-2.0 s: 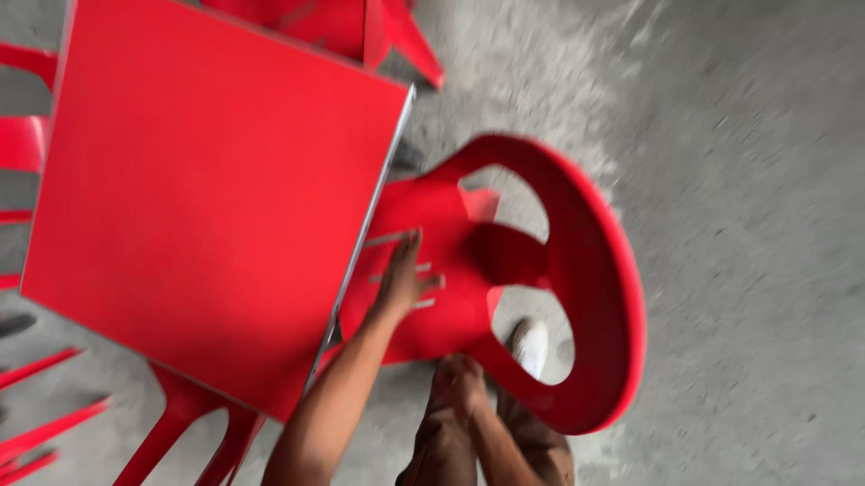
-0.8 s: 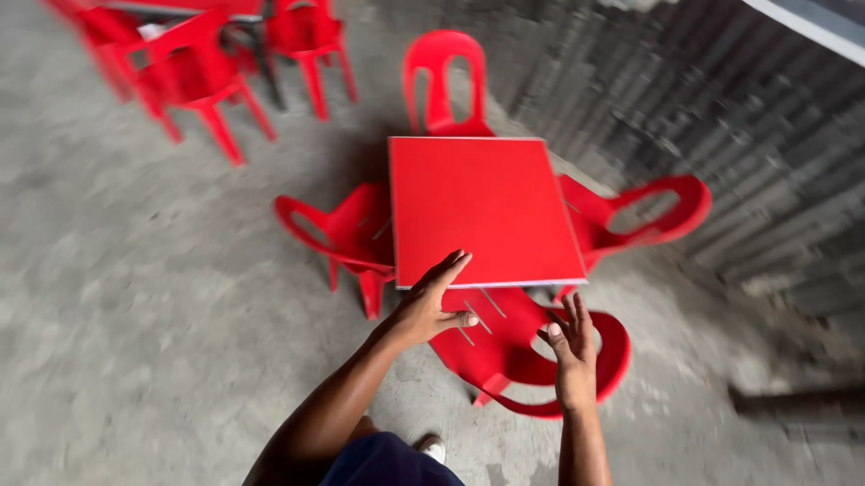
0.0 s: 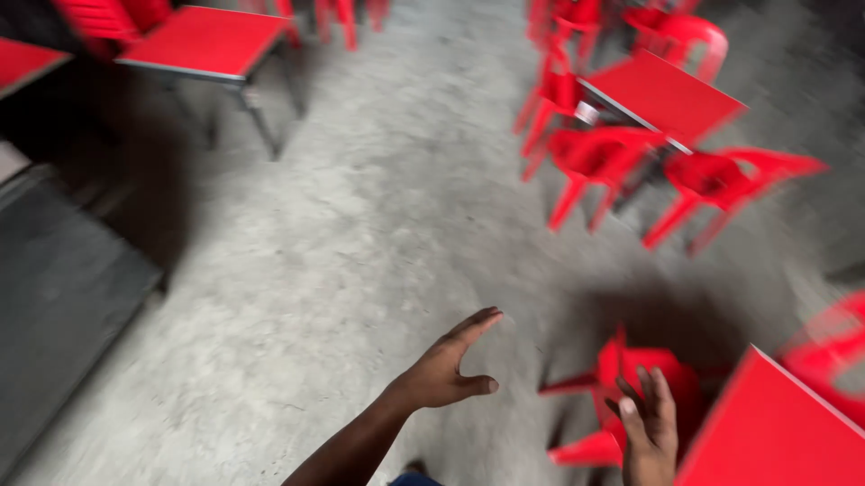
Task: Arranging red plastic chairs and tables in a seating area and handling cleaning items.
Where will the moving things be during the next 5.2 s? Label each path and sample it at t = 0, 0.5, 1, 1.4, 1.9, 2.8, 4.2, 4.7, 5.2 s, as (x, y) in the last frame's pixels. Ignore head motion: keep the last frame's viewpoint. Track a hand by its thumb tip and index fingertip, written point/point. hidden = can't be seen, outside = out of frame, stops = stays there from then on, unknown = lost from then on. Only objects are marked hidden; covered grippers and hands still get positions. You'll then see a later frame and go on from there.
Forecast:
left hand: (498, 386)/(499, 310) (413, 217)/(398, 184) (401, 105)/(379, 97) (388, 59)/(372, 51) outside outside outside outside outside
right hand: (625, 400)/(652, 368) (559, 246)/(567, 223) (517, 148)/(512, 132) (512, 85)/(511, 73) (514, 40)/(520, 30) outside outside outside outside

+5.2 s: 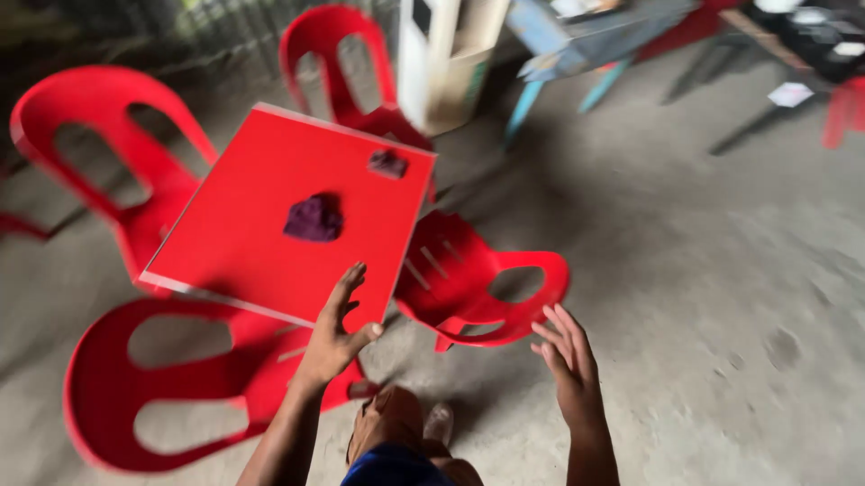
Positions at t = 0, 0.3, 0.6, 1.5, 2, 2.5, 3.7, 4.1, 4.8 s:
dark purple cloth: (312, 219) (312, 219) (312, 219) (464, 218) (725, 377) outside outside outside outside
left hand: (383, 330)/(358, 269) (350, 281)/(312, 243) (321, 234)/(291, 228) (449, 229)/(448, 207) (720, 359)/(749, 326) outside outside outside outside
right hand: (548, 346)/(557, 309) (450, 249)/(454, 223) (359, 211)/(362, 199) (464, 229)/(484, 206) (719, 392)/(738, 386) outside outside outside outside

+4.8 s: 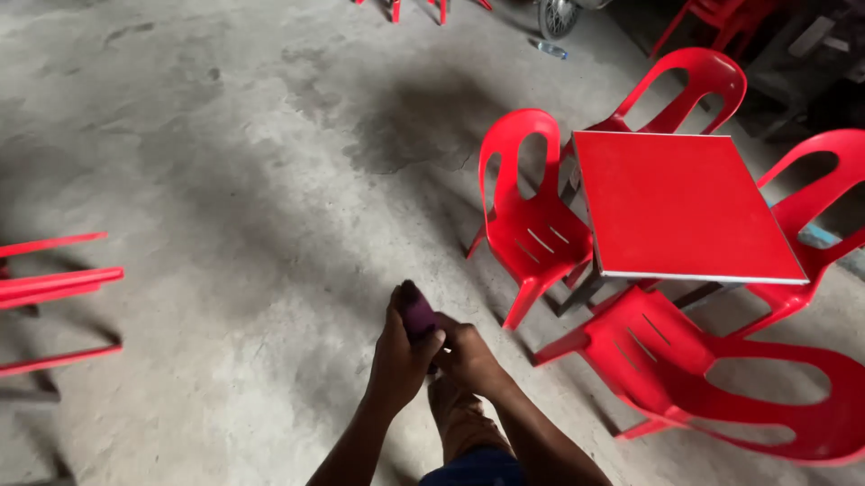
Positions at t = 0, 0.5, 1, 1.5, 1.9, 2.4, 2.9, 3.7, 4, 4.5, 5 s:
dark purple cloth: (418, 316) (416, 150) (406, 49) (463, 8) outside outside outside outside (578, 38) (579, 57) (587, 40)
clear plastic bottle with blue cap: (550, 49) (550, 49) (550, 49) (550, 49) (550, 49) (550, 49) (550, 49) (550, 49) (550, 49) (550, 67) (574, 44)
left hand: (440, 337)/(400, 291) (414, 148)/(403, 141) (402, 37)/(400, 39) (461, 2)/outside outside outside outside (576, 3)/(576, 3) (567, 39)/(568, 39) (549, 71)/(556, 67) (571, 49)/(573, 45)
right hand: (432, 347)/(424, 329) (420, 155)/(418, 151) (403, 50)/(411, 50) (455, 7)/(469, 6) outside outside outside outside (580, 37)/(582, 41) (581, 55)/(583, 60) (588, 37)/(591, 43)

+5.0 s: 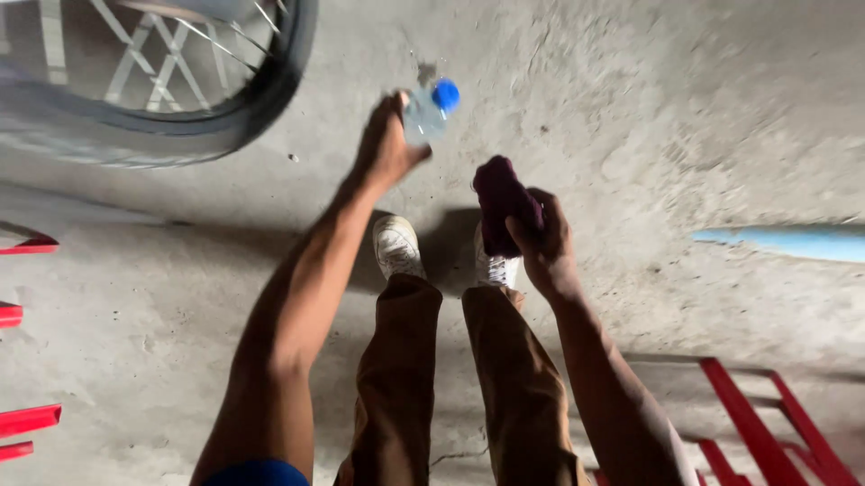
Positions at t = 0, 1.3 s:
dark purple cloth: (504, 205) outside
clear plastic bottle with blue cap: (423, 115) outside
left hand: (431, 150)/(411, 100) outside
right hand: (510, 222)/(524, 193) outside

